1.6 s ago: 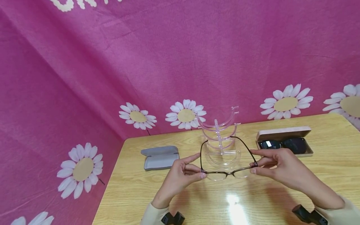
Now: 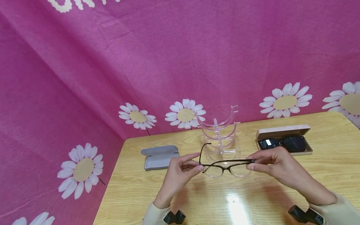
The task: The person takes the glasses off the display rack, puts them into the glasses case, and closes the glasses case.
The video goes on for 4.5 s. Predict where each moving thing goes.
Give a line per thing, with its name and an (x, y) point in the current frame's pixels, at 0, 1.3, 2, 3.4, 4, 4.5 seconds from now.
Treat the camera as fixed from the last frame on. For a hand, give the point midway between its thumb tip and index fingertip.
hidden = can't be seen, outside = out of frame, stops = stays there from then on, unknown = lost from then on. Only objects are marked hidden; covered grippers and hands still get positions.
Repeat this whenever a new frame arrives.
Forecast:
black-framed clear glasses: (226, 167) (221, 165) (219, 164) (181, 163) (169, 161) (164, 159)
left hand: (204, 157) (204, 159) (202, 160) (168, 157) (158, 156) (153, 155)
right hand: (247, 161) (242, 157) (239, 154) (200, 158) (188, 155) (180, 154)

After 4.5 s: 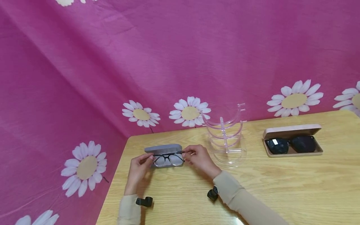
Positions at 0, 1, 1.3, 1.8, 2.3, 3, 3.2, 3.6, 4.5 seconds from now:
left hand: (157, 154) (153, 153) (150, 149) (150, 148) (152, 157) (149, 154) (154, 149) (208, 157) (262, 138)
right hand: (185, 152) (184, 151) (182, 145) (180, 147) (180, 154) (183, 155) (191, 159) (228, 162) (321, 127)

